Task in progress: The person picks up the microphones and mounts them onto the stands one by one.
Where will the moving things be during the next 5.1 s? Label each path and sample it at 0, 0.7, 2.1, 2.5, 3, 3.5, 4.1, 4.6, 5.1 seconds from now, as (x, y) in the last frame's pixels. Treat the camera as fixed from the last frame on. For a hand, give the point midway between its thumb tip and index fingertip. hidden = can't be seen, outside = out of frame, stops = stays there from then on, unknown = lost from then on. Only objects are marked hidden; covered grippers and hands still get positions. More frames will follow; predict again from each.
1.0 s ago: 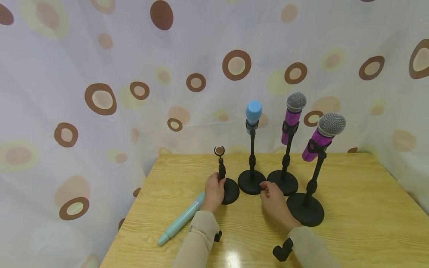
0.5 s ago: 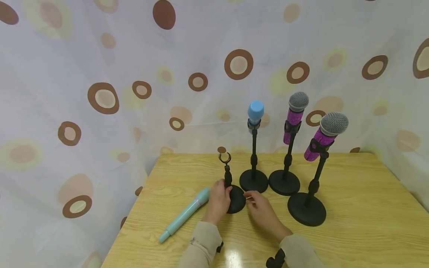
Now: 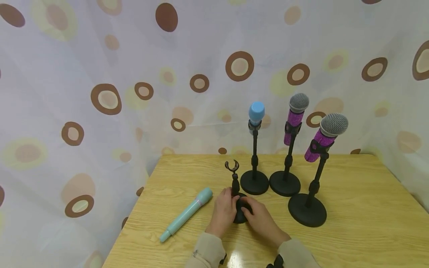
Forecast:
black microphone stand: (236, 190) (246, 201) (258, 212) stops
mint green microphone: (187, 214) (187, 214) (187, 214) (197, 204) (199, 205) (215, 190) (238, 176) (247, 171) (261, 184)
left hand: (241, 191) (251, 202) (230, 199) (206, 200) (207, 202) (220, 189) (241, 178) (253, 171) (264, 176)
right hand: (244, 200) (251, 212) (260, 224) unknown

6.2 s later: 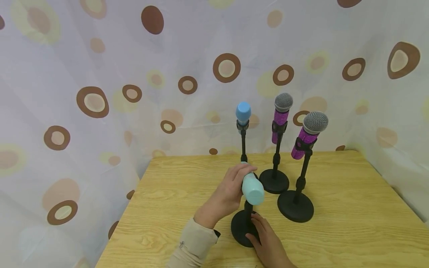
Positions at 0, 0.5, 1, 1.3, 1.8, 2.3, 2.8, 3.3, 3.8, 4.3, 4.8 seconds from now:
left hand: (253, 176) (254, 176) (255, 177) (255, 180) (249, 185) (256, 200) (257, 201) (258, 202) (257, 199) (257, 201) (254, 197)

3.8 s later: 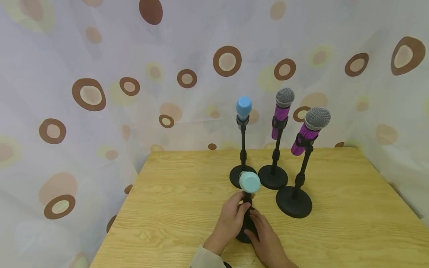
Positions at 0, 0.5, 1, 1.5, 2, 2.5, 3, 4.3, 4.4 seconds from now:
mint green microphone: (249, 182) (249, 182) (249, 182) (250, 176) (251, 165) (251, 159) (251, 157) stops
left hand: (256, 196) (256, 197) (253, 194) (254, 189) (255, 182) (256, 176) stops
right hand: (251, 219) (250, 219) (250, 219) (250, 220) (250, 219) (250, 218) (249, 201) stops

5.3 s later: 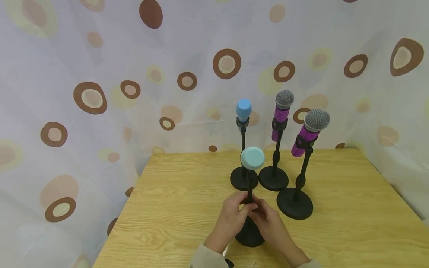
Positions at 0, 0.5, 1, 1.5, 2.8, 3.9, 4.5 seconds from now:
left hand: (261, 199) (259, 200) (262, 201) (262, 202) (265, 204) (258, 213) (258, 211)
right hand: (252, 201) (251, 206) (252, 209) (252, 205) (254, 210) (253, 219) (252, 217)

